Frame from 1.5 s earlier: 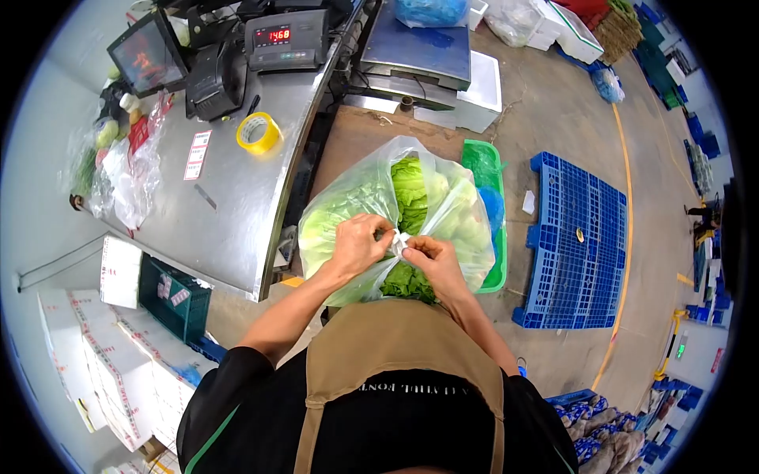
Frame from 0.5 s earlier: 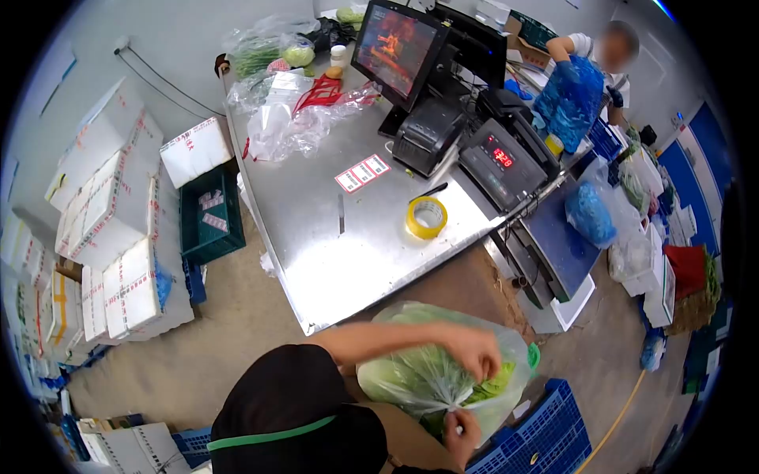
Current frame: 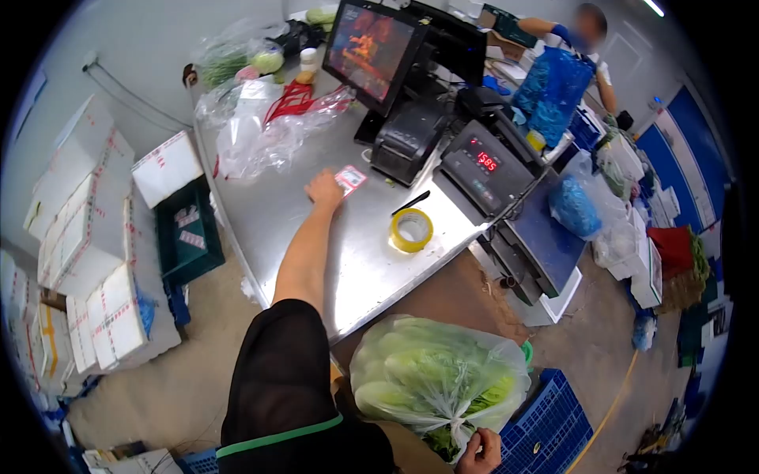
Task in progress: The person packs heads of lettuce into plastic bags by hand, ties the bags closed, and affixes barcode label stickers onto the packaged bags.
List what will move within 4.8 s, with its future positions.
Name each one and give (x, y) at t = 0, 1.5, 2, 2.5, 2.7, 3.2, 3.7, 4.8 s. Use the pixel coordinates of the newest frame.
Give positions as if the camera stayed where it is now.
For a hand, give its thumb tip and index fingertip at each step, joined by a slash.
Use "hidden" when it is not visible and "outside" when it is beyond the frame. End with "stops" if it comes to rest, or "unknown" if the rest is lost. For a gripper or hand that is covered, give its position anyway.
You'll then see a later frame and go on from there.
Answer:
large knotted bag of lettuce: (436, 382) (436, 382) (436, 382) (436, 382) (436, 382) (436, 382) (436, 382) (474, 444)
strip of barcode labels: (347, 181) outside outside (446, 469) (450, 468) (450, 449) (452, 447) hidden
single barcode sticker: hidden hidden (501, 421) (494, 436) (498, 441) (507, 453) hidden outside
left hand: (337, 188)/(328, 176) outside/(492, 470) outside (444, 472)/(451, 456) (447, 469)/(453, 461) (455, 448)/(457, 441) (456, 442)/(457, 437) (399, 389)/(401, 382)
right hand: (478, 436)/(482, 430) (519, 470)/(521, 468) (503, 445)/(509, 442) (481, 444)/(501, 435) (474, 442)/(496, 429) (457, 446)/(464, 438) (503, 431)/(511, 424) outside

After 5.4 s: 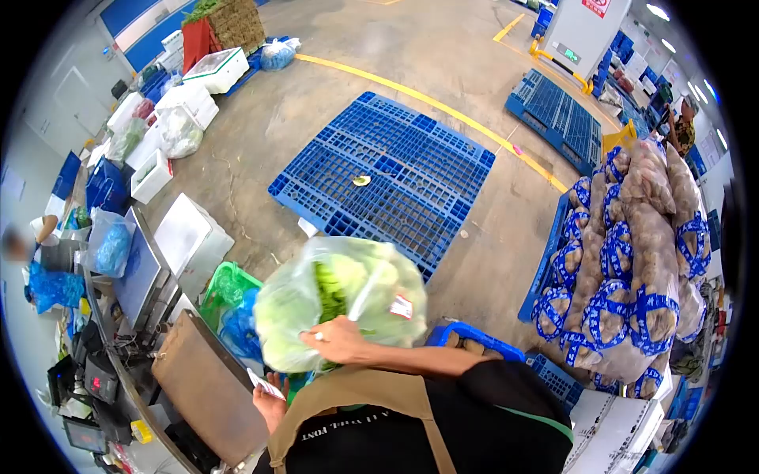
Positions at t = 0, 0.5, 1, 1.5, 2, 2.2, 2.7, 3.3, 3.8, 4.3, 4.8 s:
large knotted bag of lettuce: (340, 302) (446, 248) (472, 191) (471, 160) (456, 144) (454, 150) stops
strip of barcode labels: (268, 386) (264, 298) (280, 194) (320, 225) (343, 223) (343, 243) (288, 362) (279, 445) (216, 452) outside (175, 466)
single barcode sticker: (401, 307) hidden hidden hidden (440, 136) hidden hidden hidden hidden hidden hidden
left hand: (260, 386)/(262, 378) (257, 293)/(261, 288) (274, 186)/(279, 185) (317, 213)/(318, 216) (338, 212)/(338, 214) (336, 240)/(338, 242) (284, 370)/(284, 365) (281, 473)/(278, 464) (210, 470)/(212, 462) outside outside
right hand: (300, 337)/(311, 339) (453, 215)/(447, 231) (505, 138)/(496, 144) (495, 123)/(489, 126) (457, 114)/(457, 118) (419, 128)/(419, 132) (283, 355)/(262, 355) (269, 445)/(252, 450) (215, 455)/(206, 460) outside (170, 464)/(157, 460)

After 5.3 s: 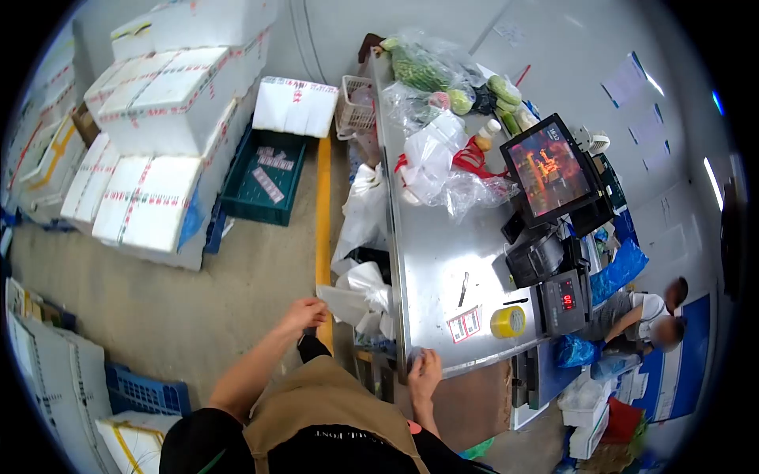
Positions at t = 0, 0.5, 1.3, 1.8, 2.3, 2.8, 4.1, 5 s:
white plastic bag with red handles: (434, 154) (434, 154) (441, 130) (438, 151) stops
clear plastic bag: hidden hidden hidden hidden (343, 276) (334, 280) (312, 421) outside
left hand: (323, 304)/(326, 307) (330, 240)/(329, 246) (427, 109)/(430, 102) (352, 202)/(355, 204) (350, 291)/(351, 290) (335, 293)/(347, 288) (281, 388)/(301, 394) (464, 463)/(460, 466)
right hand: (421, 358)/(424, 350) (395, 286)/(396, 277) (401, 265)/(402, 263) (357, 275)/(359, 272) (334, 290)/(337, 289) (334, 307)/(337, 306) (316, 441)/(325, 444) outside

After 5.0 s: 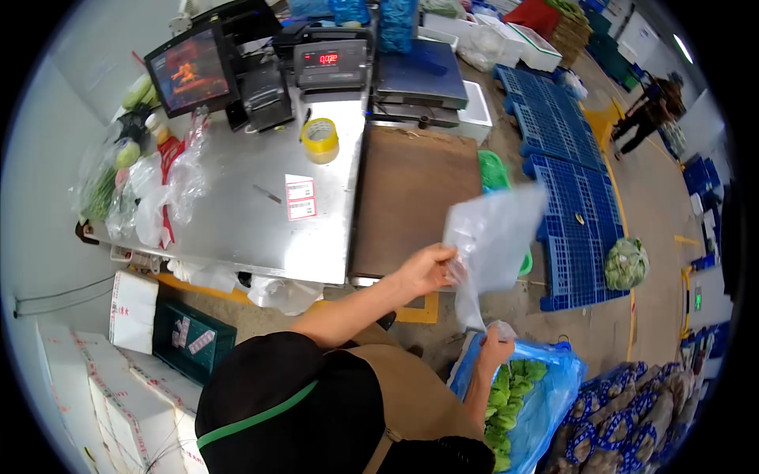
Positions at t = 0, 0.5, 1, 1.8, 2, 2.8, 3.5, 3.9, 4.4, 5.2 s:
clear plastic bag: (492, 243) (475, 288) (473, 283) (471, 258) (466, 258) (458, 203) (437, 244) (422, 234) (431, 235) (433, 228)
left hand: (453, 246)/(457, 250) (523, 286)/(514, 286) (520, 287)/(520, 274) (352, 88)/(343, 77) (349, 91)/(342, 76) (430, 180)/(435, 171) (427, 197)/(417, 208) (392, 237)/(393, 229) (419, 224)/(413, 224) (535, 339)/(526, 336)
right hand: (492, 327)/(490, 331) (505, 318)/(510, 319) (561, 295)/(578, 273) (523, 261)/(535, 241) (516, 258)/(527, 240) (526, 184)/(528, 179) (443, 274)/(448, 269) (470, 207)/(468, 216) (447, 231)/(443, 232) (511, 403)/(509, 416)

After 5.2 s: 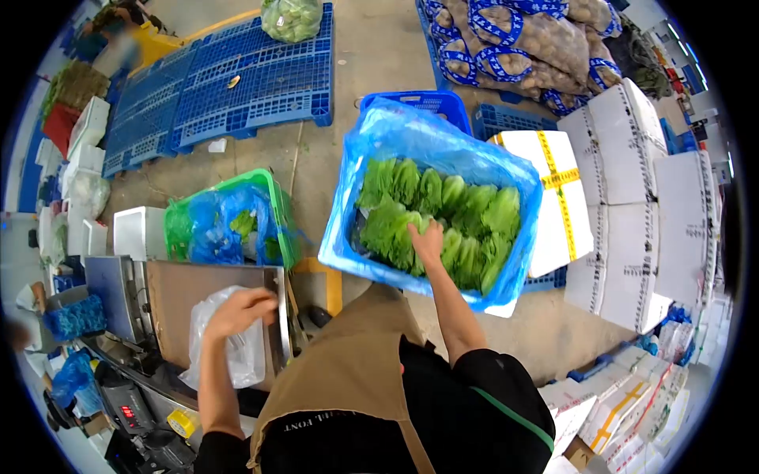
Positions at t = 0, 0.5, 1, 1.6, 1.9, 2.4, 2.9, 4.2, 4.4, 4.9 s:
clear plastic bag: (228, 338) (228, 338) (228, 338) (228, 338) (228, 338) (215, 353) (200, 371) (230, 357) (221, 356) (204, 356)
head of lettuce: (389, 231) (396, 212) (465, 209) (357, 239) (257, 299) (222, 343) (232, 346) (219, 336) (221, 324) (222, 349)
head of lettuce: (377, 181) (387, 186) (395, 173) (257, 274) (225, 359) (211, 394) (216, 384) (187, 379) (194, 364) (171, 382)
left hand: (273, 305)/(274, 309) (404, 169)/(389, 168) (399, 176)/(393, 161) (277, 241)/(269, 213) (182, 366)/(185, 379) (217, 399)/(213, 395) (212, 401)/(211, 383) (238, 381)/(237, 364) (188, 414)/(182, 387) (163, 399)/(161, 401)
right hand: (409, 227)/(432, 219) (382, 238)/(403, 216) (485, 201)/(462, 189) (349, 213)/(325, 222) (247, 298)/(241, 314) (214, 328)/(215, 345) (211, 346)/(220, 347) (188, 321)/(197, 324) (199, 313)/(210, 310) (221, 342)/(215, 326)

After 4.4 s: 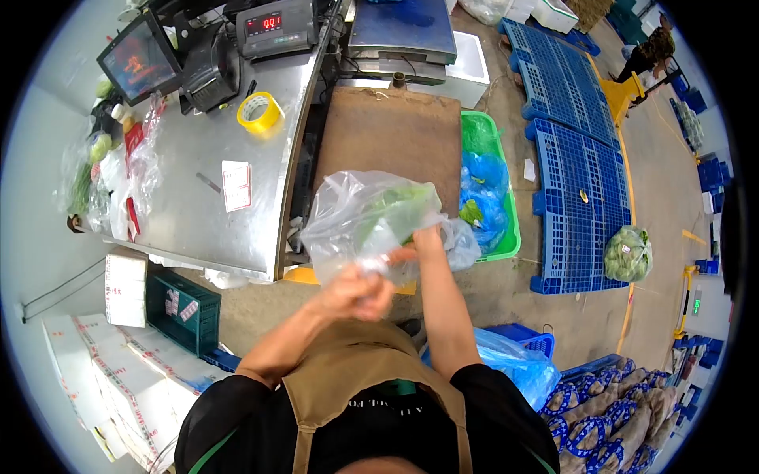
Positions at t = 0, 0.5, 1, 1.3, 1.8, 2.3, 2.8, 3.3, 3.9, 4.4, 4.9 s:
clear plastic bag: (377, 225) (380, 204) (370, 210) (368, 210) (368, 206) (367, 205) (367, 207) (382, 203) stops
head of lettuce: (403, 217) (381, 222) (395, 225) (402, 217) (390, 221) stops
head of lettuce: (385, 207) (381, 189) (382, 182) (382, 185) (390, 190) (400, 197) stops
left hand: (377, 276)/(406, 251) (349, 160)/(341, 148) (378, 247)/(377, 214) (373, 230)/(376, 218) (365, 219)/(379, 211) (358, 200)/(378, 189) (364, 203)/(378, 192) (390, 233)/(408, 215) (475, 377)/(487, 368) (471, 395)/(482, 387) (448, 382)/(464, 367)
right hand: (421, 193)/(415, 198) (391, 225)/(408, 216) (394, 207)/(392, 182) (402, 199)/(404, 180) (404, 210)/(406, 186) (377, 285)/(378, 277) (403, 284)/(402, 268) (474, 388)/(478, 395) (482, 376)/(466, 390) (471, 383)/(458, 395) (465, 381)/(459, 390)

